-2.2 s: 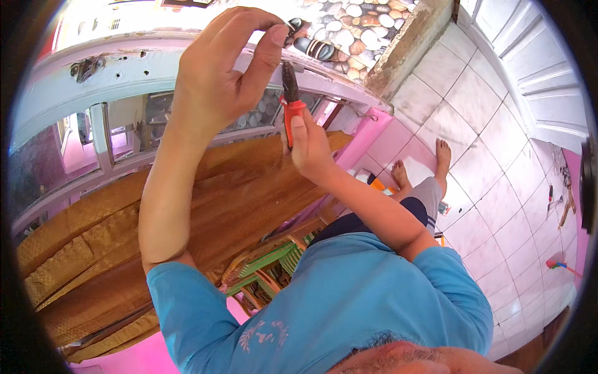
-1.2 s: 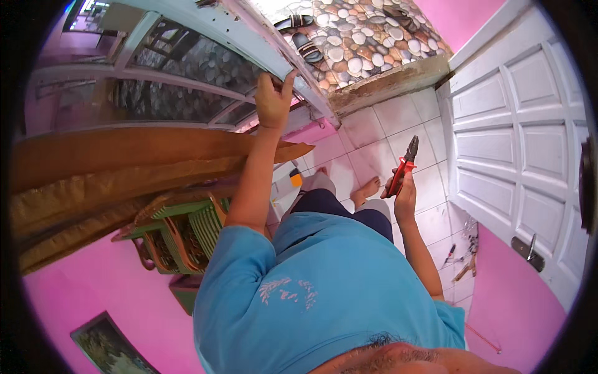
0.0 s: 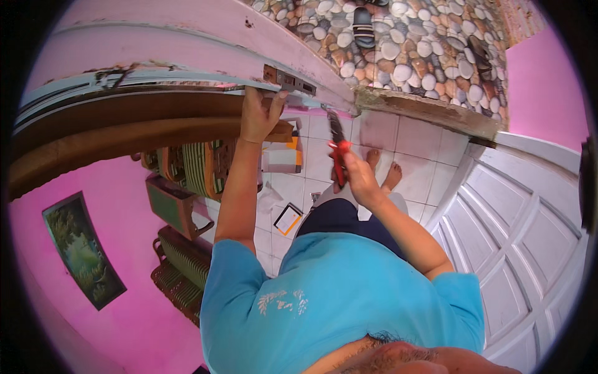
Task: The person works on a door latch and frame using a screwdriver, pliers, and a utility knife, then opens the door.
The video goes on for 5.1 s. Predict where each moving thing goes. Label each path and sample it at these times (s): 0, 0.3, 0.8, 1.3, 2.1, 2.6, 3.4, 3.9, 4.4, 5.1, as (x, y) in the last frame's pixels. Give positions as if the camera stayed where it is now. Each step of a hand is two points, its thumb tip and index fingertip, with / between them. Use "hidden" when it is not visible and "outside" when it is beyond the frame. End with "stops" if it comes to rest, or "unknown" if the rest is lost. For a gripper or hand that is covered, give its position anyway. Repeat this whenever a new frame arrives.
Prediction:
red-handled pliers: (339, 148) (299, 120) (306, 115) (308, 115) (327, 116) (326, 98) (324, 87) (327, 86) (321, 82) (316, 71)
left hand: (284, 95)/(265, 79) (282, 93)/(262, 77) (279, 91)/(261, 70) (280, 93)/(259, 75) (286, 92)/(265, 74) (276, 84)/(271, 71) (273, 73)/(262, 53) (298, 75)/(269, 62) (299, 74)/(279, 69) (296, 76)/(278, 72)
right hand: (350, 155)/(330, 150) (313, 129)/(295, 126) (321, 121)/(297, 129) (322, 117)/(302, 137) (338, 122)/(314, 132) (328, 107)/(312, 118) (332, 100)/(323, 82) (335, 102)/(337, 80) (325, 97)/(326, 71) (327, 84)/(324, 65)

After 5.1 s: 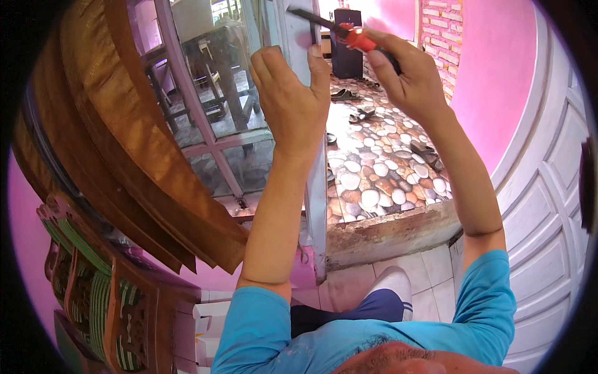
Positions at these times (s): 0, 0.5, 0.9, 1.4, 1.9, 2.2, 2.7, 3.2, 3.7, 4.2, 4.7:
red-handled pliers: (353, 38) (369, 53) (383, 47) (366, 48) (356, 49) (370, 59) (372, 47) (364, 48) (365, 53) (405, 237) (367, 152)
left hand: (321, 51)/(289, 56) (333, 53)/(287, 52) (334, 55)/(283, 48) (330, 60)/(285, 49) (324, 60)/(285, 51) (327, 60)/(286, 52) (326, 61)/(287, 53) (325, 62)/(286, 52) (328, 58)/(287, 52) (323, 41)/(287, 47) (312, 16)/(275, 1)
right hand: (367, 55)/(361, 35) (381, 69)/(375, 50) (375, 62)/(365, 45) (375, 63)/(367, 45) (371, 66)/(362, 49) (379, 71)/(369, 48) (374, 63)/(363, 47) (367, 65)/(360, 43) (374, 70)/(366, 54) (413, 245)/(394, 243) (371, 176)/(365, 154)

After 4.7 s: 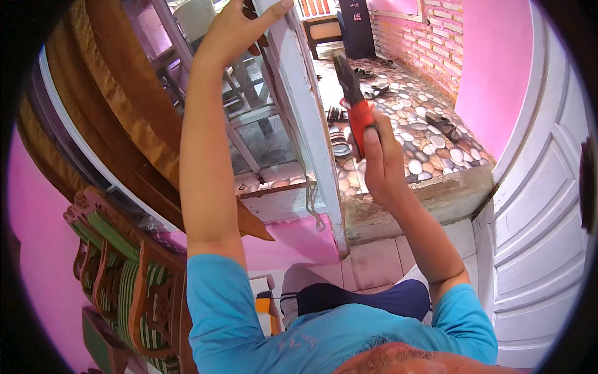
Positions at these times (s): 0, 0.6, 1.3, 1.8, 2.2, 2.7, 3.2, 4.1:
red-handled pliers: (359, 110) (358, 56) (337, 46) (364, 90) (330, 62) (331, 58) (390, 192) (383, 250)
left hand: (289, 2)/outside outside outside (301, 13)/(270, 8) (299, 14)/(265, 11) (294, 16)/(266, 12) (302, 24)/(263, 15) (290, 25)/(260, 18)
right hand: (364, 131)/(359, 113) (354, 76)/(355, 62) (345, 70)/(351, 57) (382, 102)/(360, 101) (356, 65)/(334, 76) (362, 60)/(338, 65) (403, 202)/(386, 206) (391, 253)/(382, 254)

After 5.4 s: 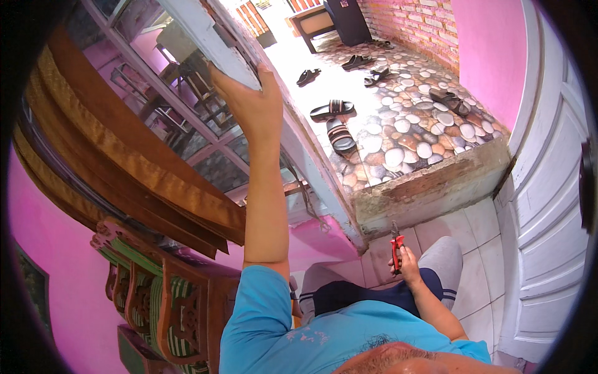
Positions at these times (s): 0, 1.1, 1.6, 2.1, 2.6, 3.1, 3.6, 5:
red-handled pliers: (397, 244) (376, 136) (303, 60) (286, 52) (309, 32) (276, 56) (292, 39) (295, 48)
right hand: (403, 247)/(395, 249) (385, 153)/(378, 131) (314, 77)/(313, 55) (302, 69)/(302, 45) (300, 62)/(299, 34) (294, 70)/(291, 45) (320, 27)/(299, 59) (309, 60)/(306, 54)

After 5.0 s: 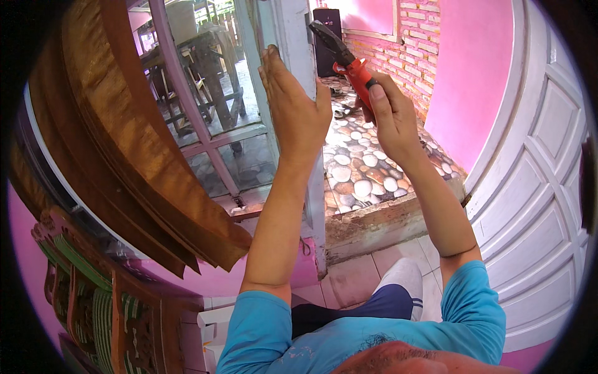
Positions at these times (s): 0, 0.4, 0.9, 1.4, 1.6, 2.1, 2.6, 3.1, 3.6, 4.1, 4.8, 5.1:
red-handled pliers: (356, 71) (365, 59) (346, 61) (344, 54) (341, 51) (371, 52) (395, 223) (379, 178) (351, 71) (344, 65) (397, 94) (394, 210)
left hand: (319, 81)/(272, 52) (320, 81)/(273, 51) (320, 81)/(272, 52) (321, 81)/(273, 51) (321, 80)/(273, 51) (322, 80)/(272, 51) (311, 29)/(262, 25) (305, 59)/(259, 44) (317, 102)/(271, 82) unknown
right hand: (371, 87)/(358, 79) (370, 81)/(363, 65) (365, 81)/(364, 60) (354, 77)/(356, 61) (355, 72)/(354, 57) (378, 73)/(373, 62) (406, 232)/(394, 235) (389, 192)/(377, 189) (365, 94)/(360, 75) (357, 88)/(356, 72) (396, 113)/(394, 93) (400, 219)/(389, 216)

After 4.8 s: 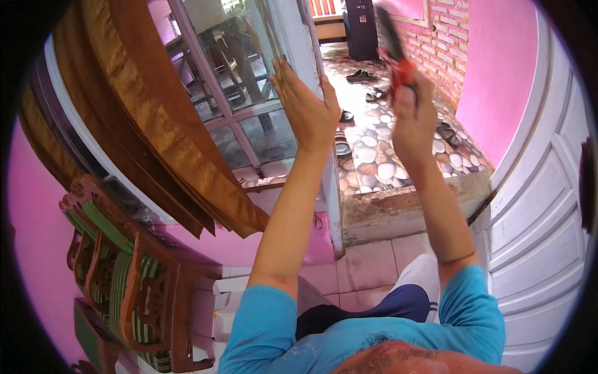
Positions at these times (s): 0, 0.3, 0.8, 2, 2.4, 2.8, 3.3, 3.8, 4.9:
red-handled pliers: (400, 69) (409, 193) (389, 188) (328, 65) (405, 172) (384, 229) (390, 132) (344, 22) outside
left hand: (327, 78)/(282, 60) (324, 47)/(273, 33) (317, 36)/(273, 24) (277, 64)/(275, 43) (293, 14)/(270, 21) outside/(264, 13) (307, 31)/(270, 26) (320, 35)/(275, 22) (321, 39)/(277, 25)
right hand: (397, 87)/(399, 68) (414, 202)/(403, 198) (400, 201)/(385, 199) (361, 68)/(329, 81) (413, 183)/(393, 185) (394, 234)/(382, 236) (399, 150)/(389, 143) (359, 43)/(360, 38) (352, 14)/outside

